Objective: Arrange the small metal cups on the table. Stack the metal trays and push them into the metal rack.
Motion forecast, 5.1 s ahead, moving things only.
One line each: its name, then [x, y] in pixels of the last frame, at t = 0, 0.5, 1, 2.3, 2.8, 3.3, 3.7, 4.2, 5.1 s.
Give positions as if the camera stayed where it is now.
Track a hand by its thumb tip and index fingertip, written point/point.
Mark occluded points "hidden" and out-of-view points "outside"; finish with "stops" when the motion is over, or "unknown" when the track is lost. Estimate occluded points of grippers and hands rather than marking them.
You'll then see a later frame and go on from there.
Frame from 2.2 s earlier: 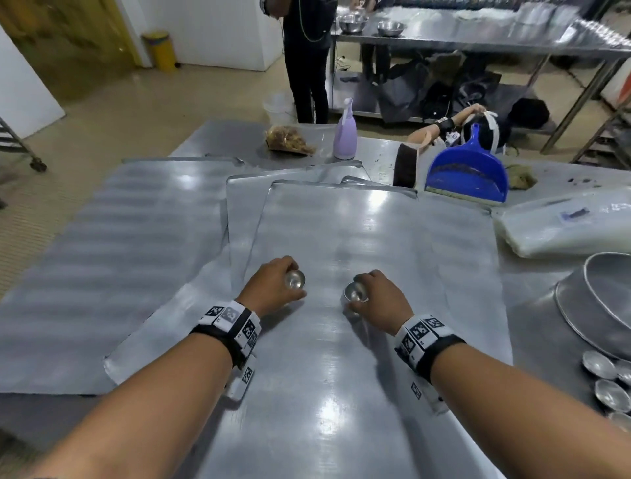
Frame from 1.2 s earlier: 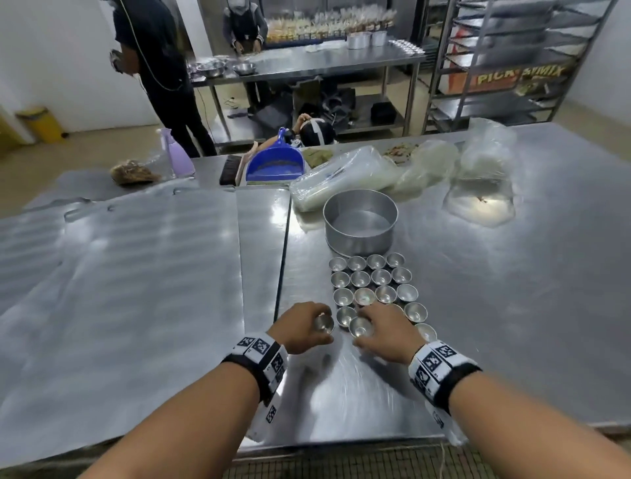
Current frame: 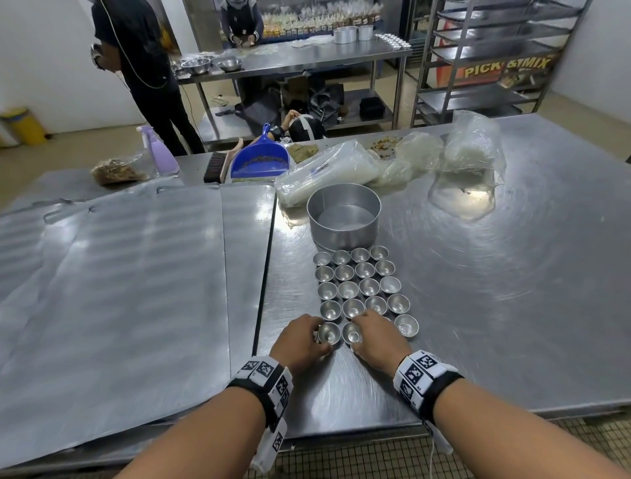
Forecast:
flat metal tray: [120, 291] [120, 291] [120, 291] [120, 291] [120, 291] [120, 291] [120, 291] [127, 293] [147, 266]
left hand: [339, 344]/[331, 334] [342, 342]/[335, 327] [338, 343]/[333, 326] [343, 341]/[335, 324] [296, 323]/[283, 310] [126, 336]/[102, 320] [53, 338]/[29, 328] [47, 327]/[36, 326] [75, 290]/[58, 281]
right hand: [354, 340]/[353, 326] [357, 335]/[357, 327] [358, 335]/[357, 327] [356, 334]/[358, 325] [304, 309]/[311, 296] [205, 311]/[222, 293] [199, 302]/[226, 284] [199, 291]/[228, 276] [221, 281]/[248, 267]

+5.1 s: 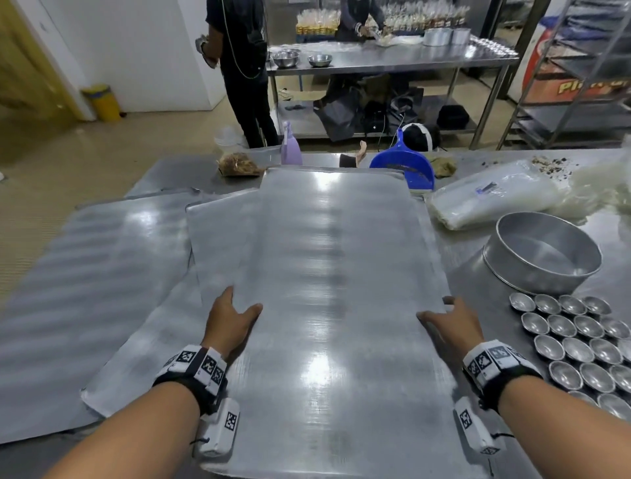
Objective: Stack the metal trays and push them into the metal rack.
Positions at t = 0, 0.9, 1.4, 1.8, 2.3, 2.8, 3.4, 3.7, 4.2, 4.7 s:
flat metal tray: [337, 286] [359, 297] [357, 294] [356, 292] [357, 292] [357, 292] [359, 291] [358, 289] [361, 291] [390, 308]
flat metal tray: [436, 272] [436, 272] [436, 272] [436, 272] [436, 272] [436, 272] [436, 272] [436, 272] [436, 272] [383, 310]
left hand: [261, 302]/[233, 287] [287, 303]/[273, 298] [276, 307]/[272, 298] [276, 307]/[273, 295] [277, 308]/[273, 294] [278, 307]/[271, 291] [280, 309]/[269, 291] [278, 313]/[272, 295] [287, 339]/[270, 305] outside/[320, 464]
right hand: [422, 316]/[444, 302] [440, 328]/[451, 314] [439, 325]/[447, 311] [438, 324]/[446, 309] [441, 321]/[449, 306] [442, 322]/[452, 307] [440, 320]/[449, 307] [440, 321]/[449, 308] [434, 331]/[449, 312] outside/[427, 471]

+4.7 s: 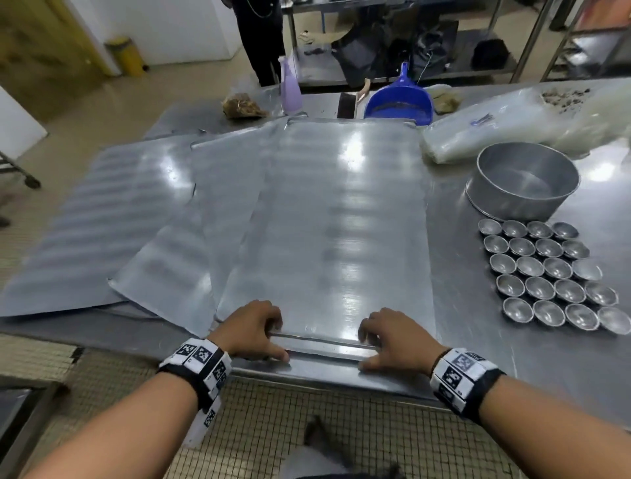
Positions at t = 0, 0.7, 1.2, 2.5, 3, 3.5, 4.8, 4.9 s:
flat metal tray: [340, 212] [329, 237] [311, 229] [324, 220] [275, 257] [38, 182] outside outside
flat metal tray: [340, 219] [331, 236] [317, 232] [329, 227] [284, 261] [63, 187] outside outside
left hand: [290, 357]/[278, 331] [279, 335]/[269, 320] [241, 284]/[231, 287] [241, 258]/[245, 252] [196, 286]/[195, 285] outside outside outside
right hand: [357, 369]/[363, 342] [365, 350]/[375, 347] [413, 321]/[425, 307] [426, 250]/[433, 256] [393, 270]/[403, 273] [237, 153]/[219, 143] outside outside

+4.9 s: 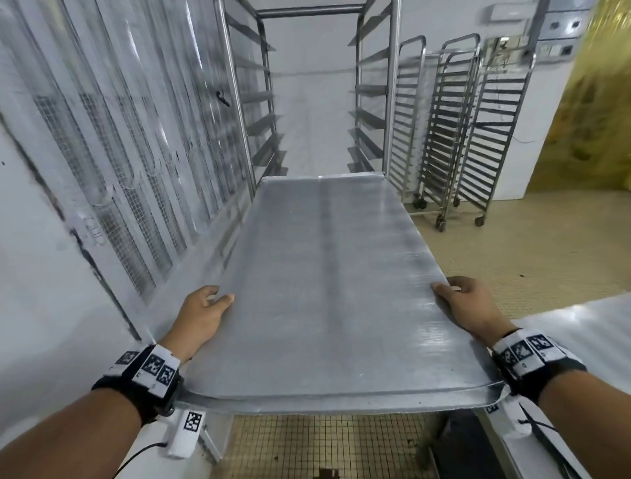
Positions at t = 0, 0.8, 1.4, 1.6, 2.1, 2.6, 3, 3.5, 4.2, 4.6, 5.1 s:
flat metal tray: [331, 265] [323, 201] [311, 175] [312, 174] [319, 167] [309, 155] [305, 149] [314, 156] hidden hidden hidden
flat metal tray: [332, 271] [324, 204] [311, 177] [312, 177] [319, 169] [309, 156] [305, 150] [313, 157] hidden hidden hidden
left hand: [232, 295]/[227, 290] [262, 231]/[251, 232] [265, 197]/[264, 200] [272, 204]/[262, 199] [295, 227]/[296, 217] [294, 198]/[292, 201] [295, 192]/[293, 189] [386, 216]/[386, 215] [586, 403]/[583, 402] outside outside
right hand: [435, 283]/[435, 295] [382, 220]/[389, 226] [364, 193]/[371, 199] [364, 195]/[373, 195] [344, 220]/[345, 215] [345, 193]/[348, 197] [342, 184]/[345, 184] [409, 224]/[416, 229] outside outside unknown

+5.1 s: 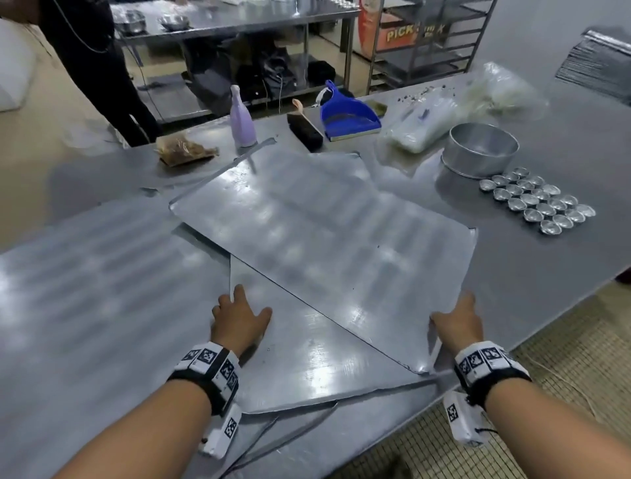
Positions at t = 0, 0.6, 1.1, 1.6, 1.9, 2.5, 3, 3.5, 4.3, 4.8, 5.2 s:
flat metal tray: [330, 242] [351, 244] [326, 249] [278, 270] [262, 264] [309, 245] [322, 249] [348, 251] [394, 263] [366, 262] [372, 266]
flat metal tray: [301, 346] [301, 346] [301, 346] [301, 346] [301, 346] [301, 346] [301, 346] [301, 346] [382, 264] [366, 266] [372, 270]
left hand: [269, 307]/[238, 288] [295, 290]/[253, 285] [257, 306]/[264, 315] [198, 328]/[197, 333] [190, 315]/[176, 317] [233, 274]/[217, 273] [242, 282]/[232, 288] [283, 305]/[268, 313] [389, 419]/[363, 406] [315, 365]/[281, 369] [303, 353]/[290, 369]
right hand: [439, 317]/[459, 295] [435, 316]/[450, 269] [418, 281]/[420, 248] [369, 253]/[377, 246] [345, 249]/[357, 247] [382, 249]/[396, 238] [402, 268]/[406, 267] [429, 259]/[432, 258] [484, 365]/[479, 351] [466, 298]/[474, 286] [475, 301]/[475, 293]

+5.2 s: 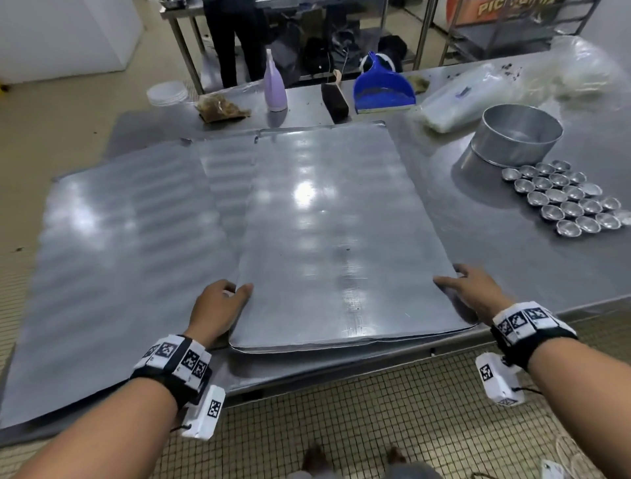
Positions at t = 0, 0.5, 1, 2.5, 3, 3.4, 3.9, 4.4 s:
flat metal tray: [337, 225] [371, 249] [413, 282] hidden hidden hidden hidden hidden
flat metal tray: [337, 229] [355, 247] [381, 274] outside outside outside outside outside
left hand: [251, 283]/[240, 295] [273, 293]/[270, 310] [329, 358]/[318, 361] unknown
right hand: [434, 279]/[440, 273] [494, 262]/[492, 272] [525, 310]/[532, 322] [28, 366]/[50, 341] outside outside outside outside

